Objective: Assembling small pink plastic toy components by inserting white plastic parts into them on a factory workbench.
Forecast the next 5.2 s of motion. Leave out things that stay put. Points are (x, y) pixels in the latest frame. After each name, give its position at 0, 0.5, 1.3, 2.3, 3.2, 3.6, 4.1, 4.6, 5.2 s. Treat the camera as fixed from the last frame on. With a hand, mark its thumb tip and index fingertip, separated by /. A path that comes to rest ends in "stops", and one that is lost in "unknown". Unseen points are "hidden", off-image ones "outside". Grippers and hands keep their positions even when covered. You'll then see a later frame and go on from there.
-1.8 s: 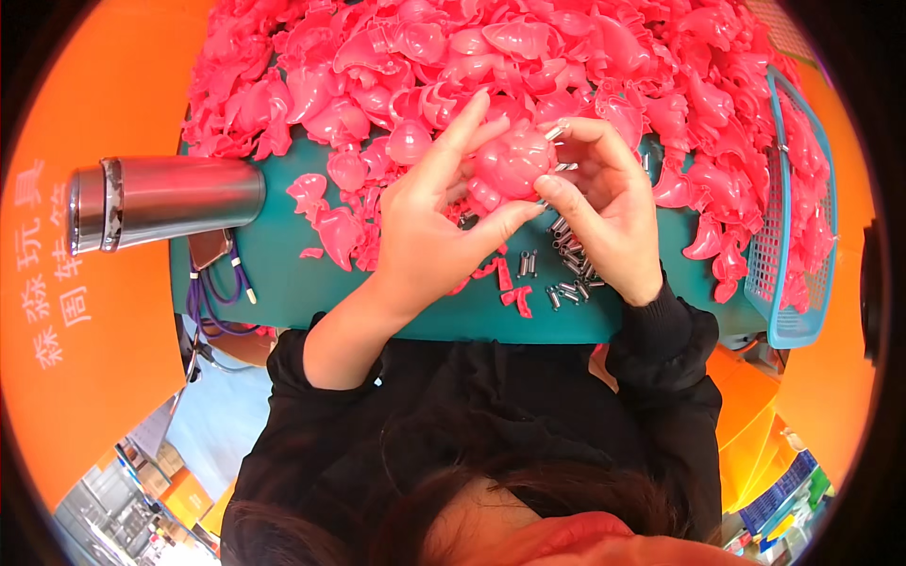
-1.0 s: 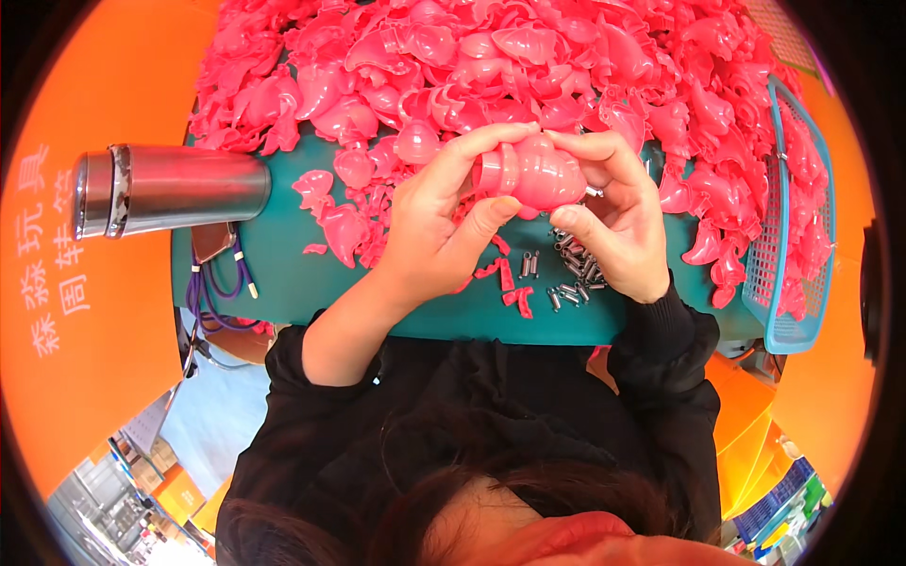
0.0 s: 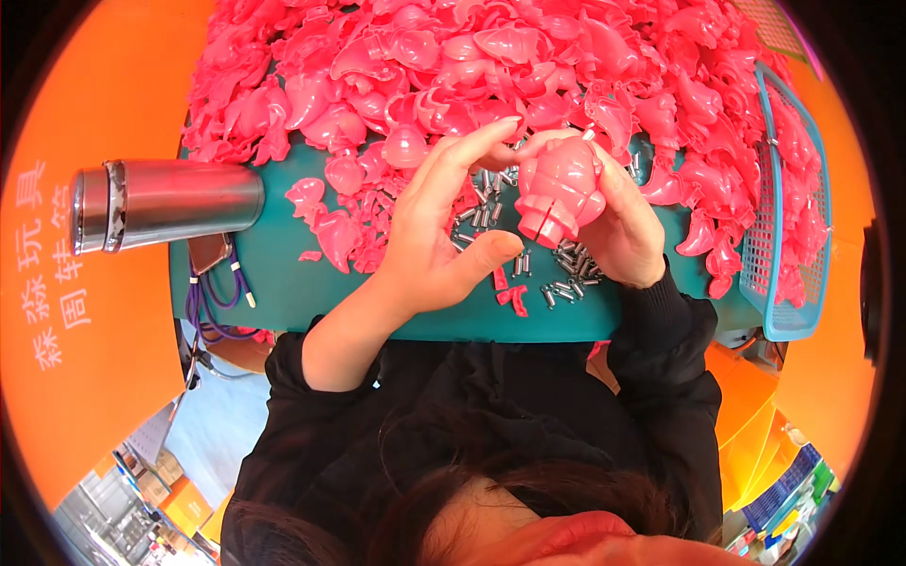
pink plastic toy with metal tip: (559, 188) (531, 193) (530, 170) (509, 220) (507, 199) (513, 175) (524, 191) (509, 169) (527, 182)
left hand: (526, 255)/(498, 124) (551, 259)/(515, 129) (526, 224)/(493, 119) (541, 275)/(511, 151) (553, 248)/(468, 111) (506, 183)/(491, 114) (509, 197)/(511, 149) (510, 189)/(493, 111) (526, 227)/(506, 118)
right hand: (615, 151)/(532, 147) (548, 184)/(530, 155) (534, 203)/(533, 117) (538, 218)/(506, 153) (548, 182)/(507, 125) (503, 224)/(522, 142) (509, 224)/(533, 165) (515, 201)/(528, 132) (529, 224)/(537, 128)

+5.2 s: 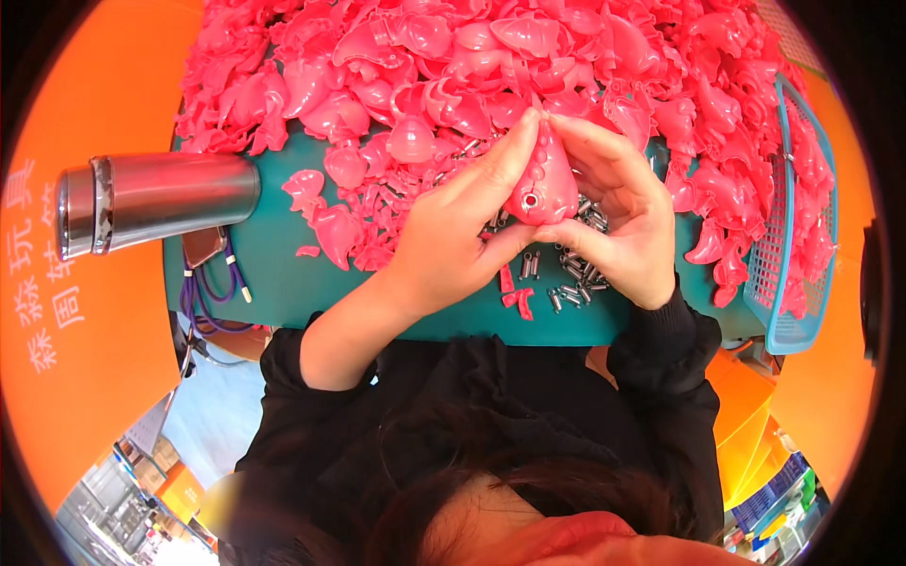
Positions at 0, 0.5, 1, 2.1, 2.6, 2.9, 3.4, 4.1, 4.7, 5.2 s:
pink plastic toy with metal tip: (544, 184) (543, 178) (559, 212) (545, 215) (533, 197) (539, 208) (759, 131) hidden hidden hidden
pink plastic toy body shell: (337, 231) (337, 231) (337, 231) (337, 231) (337, 231) (337, 231) (333, 229) (328, 227) (450, 184) (416, 147)
left hand: (538, 230)/(524, 115) (529, 224)/(523, 110) (553, 248)/(534, 118) (555, 274)/(519, 115) (557, 279)/(518, 99) (559, 276)/(522, 113) (492, 173)/(416, 54) (352, 229)/(310, 180) (482, 215)/(454, 119) (347, 86)/(451, 72)
right hand: (543, 229)/(557, 128) (540, 236)/(568, 124) (531, 251)/(537, 159) (553, 246)/(539, 165) (558, 239)/(537, 141) (560, 242)/(537, 157) (747, 150)/(778, 122) (710, 160)/(710, 146) (494, 235)/(477, 196) (520, 244)/(512, 232)

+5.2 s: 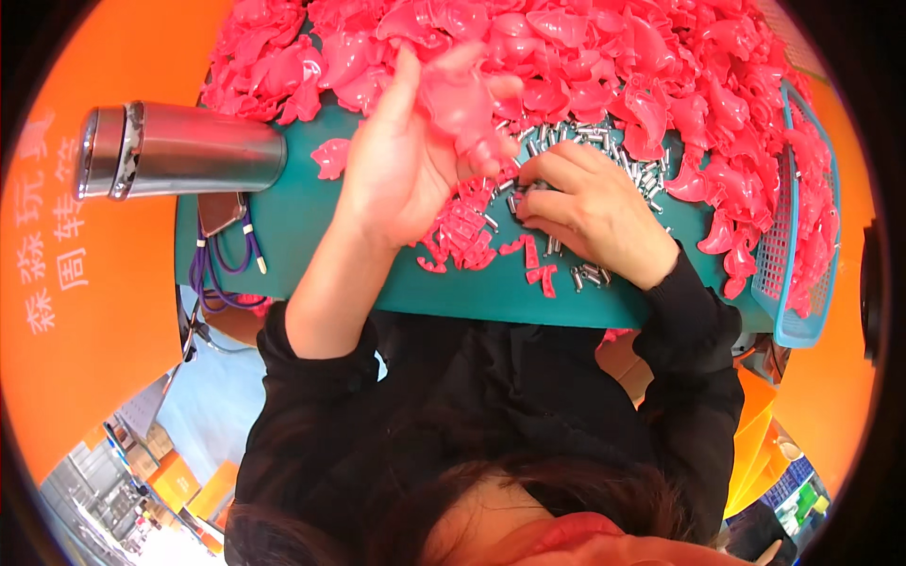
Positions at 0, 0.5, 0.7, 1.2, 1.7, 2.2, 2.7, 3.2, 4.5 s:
pink plastic toy body shell: (460, 110) (520, 161) (524, 176) (517, 178) (520, 182) (507, 178) (495, 137) (530, 206) (513, 296)
small metal pin: hidden hidden hidden hidden hidden hidden hidden (550, 166) (559, 254)
left hand: (394, 55)/(488, 54) (524, 151)/(554, 156) (530, 169)/(555, 184) (514, 181)/(527, 193) (528, 186)/(538, 193) (510, 178)/(538, 150) (485, 133)/(512, 87) (529, 184)/(558, 171) (528, 265)/(556, 281)
right hand: (543, 223)/(537, 209) (570, 136)/(564, 120) (561, 150)/(551, 130) (564, 173)/(538, 155) (554, 172)/(541, 147) (556, 178)/(534, 148) (552, 220)/(555, 201) (573, 176)/(572, 161) (568, 262)/(569, 250)

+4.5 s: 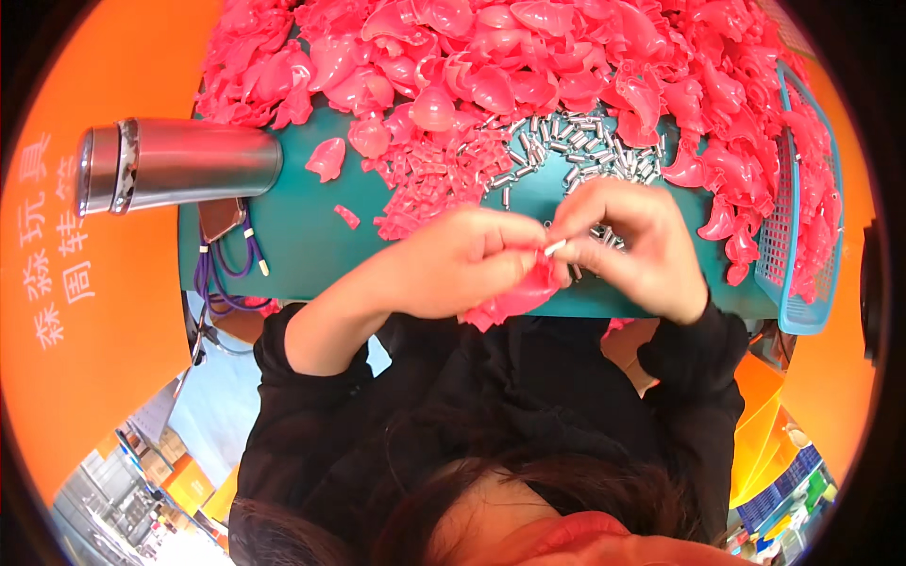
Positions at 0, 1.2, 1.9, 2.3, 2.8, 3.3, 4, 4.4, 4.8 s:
pink plastic toy body shell: (512, 290) (476, 165) (532, 209) (535, 216) (536, 232) (537, 232) (522, 179) (511, 158) (540, 196)
small metal pin: (555, 248) (456, 121) (530, 177) hidden hidden hidden (514, 135) (502, 107) (547, 154)
ribbed pink plastic shell: hidden hidden hidden hidden hidden hidden hidden (563, 114) (562, 194)
left hand: (525, 260)/(554, 274) (427, 172)/(454, 133) (524, 193)/(531, 168) (532, 212)/(539, 180) (536, 218)/(547, 185) (542, 228)/(549, 198) (507, 184)/(519, 147) (499, 180)/(494, 116) (532, 239)/(539, 151)
right hand: (565, 256)/(565, 243) (561, 100)/(558, 84) (543, 169)/(535, 158) (561, 194)/(560, 177) (567, 203)/(576, 189) (562, 211)/(570, 195) (570, 132)/(562, 92) (587, 147)/(592, 140) (573, 227)/(577, 201)

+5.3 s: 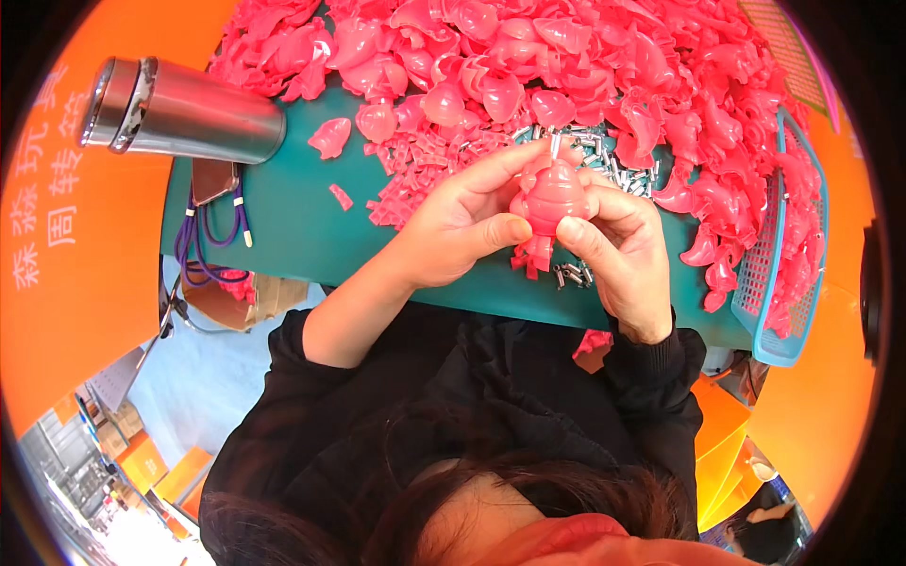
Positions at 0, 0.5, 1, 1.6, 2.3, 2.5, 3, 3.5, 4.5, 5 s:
pink plastic toy body shell: (538, 198) (530, 199) (528, 183) (505, 153) (496, 151) (517, 166) (516, 172) (512, 171) (528, 176) (557, 244)
small metal pin: (555, 146) (543, 147) (540, 143) (474, 126) (471, 133) (502, 153) (511, 154) (507, 151) (518, 124) (500, 224)
ribbed pink plastic shell: (556, 201) (547, 201) (542, 185) (490, 185) (482, 173) (509, 199) (517, 203) (514, 201) (514, 182) (558, 237)
pink plastic half shell: hidden hidden hidden (634, 120) (582, 152) (576, 182) (581, 189) (574, 188) (545, 183) (565, 263)
left hand: (526, 229)/(551, 134) (521, 234)/(533, 134) (534, 217)/(525, 131) (475, 147)/(503, 142) (492, 181)/(497, 143) (529, 228)/(501, 131) (540, 237)/(510, 136) (537, 232)/(499, 127) (522, 176)/(509, 129) (539, 273)/(561, 193)
right hand: (561, 228)/(554, 226) (552, 226)/(551, 234) (539, 217)/(547, 221) (657, 137)/(665, 120) (584, 186)/(593, 144) (599, 197)/(595, 142) (600, 212)/(601, 155) (589, 216)/(595, 153) (515, 220)/(561, 144) (565, 266)/(586, 210)

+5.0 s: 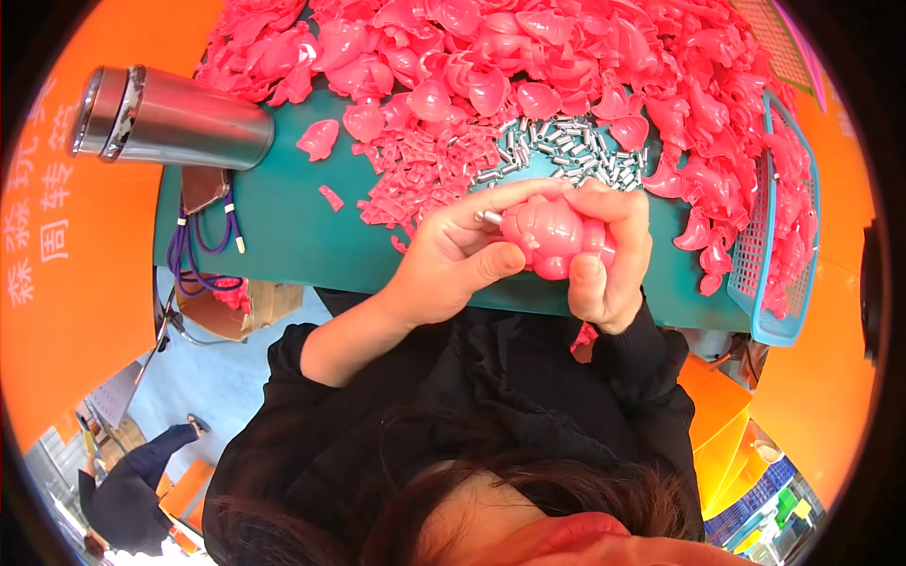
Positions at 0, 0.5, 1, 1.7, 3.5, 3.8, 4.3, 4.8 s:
pink plastic toy body shell: (549, 233) (534, 224) (564, 264) hidden hidden hidden hidden hidden
small metal pin: (491, 216) (508, 202) (575, 253) hidden hidden hidden hidden hidden
ribbed pink plastic shell: (549, 226) (534, 238) hidden hidden hidden hidden hidden hidden
pink plastic half shell: (558, 252) (549, 220) (582, 270) hidden hidden hidden hidden hidden
pink plastic toy body shell: hidden hidden hidden hidden (463, 105) (425, 117) (396, 145) (362, 140)
left hand: (532, 263)/(550, 183) (524, 245)/(516, 137) (527, 277)/(511, 251) (351, 178)/(322, 142) (480, 135)/(461, 56) (379, 114)/(405, 69) (354, 119)/(405, 89) (354, 130)/(368, 89)
right hand: (558, 255)/(576, 198) (516, 246)/(539, 185) (548, 266)/(564, 232) (793, 199)/(821, 194) (480, 163)/(495, 136) (472, 169)/(462, 149) (481, 171)/(484, 163) (479, 176)/(464, 157)

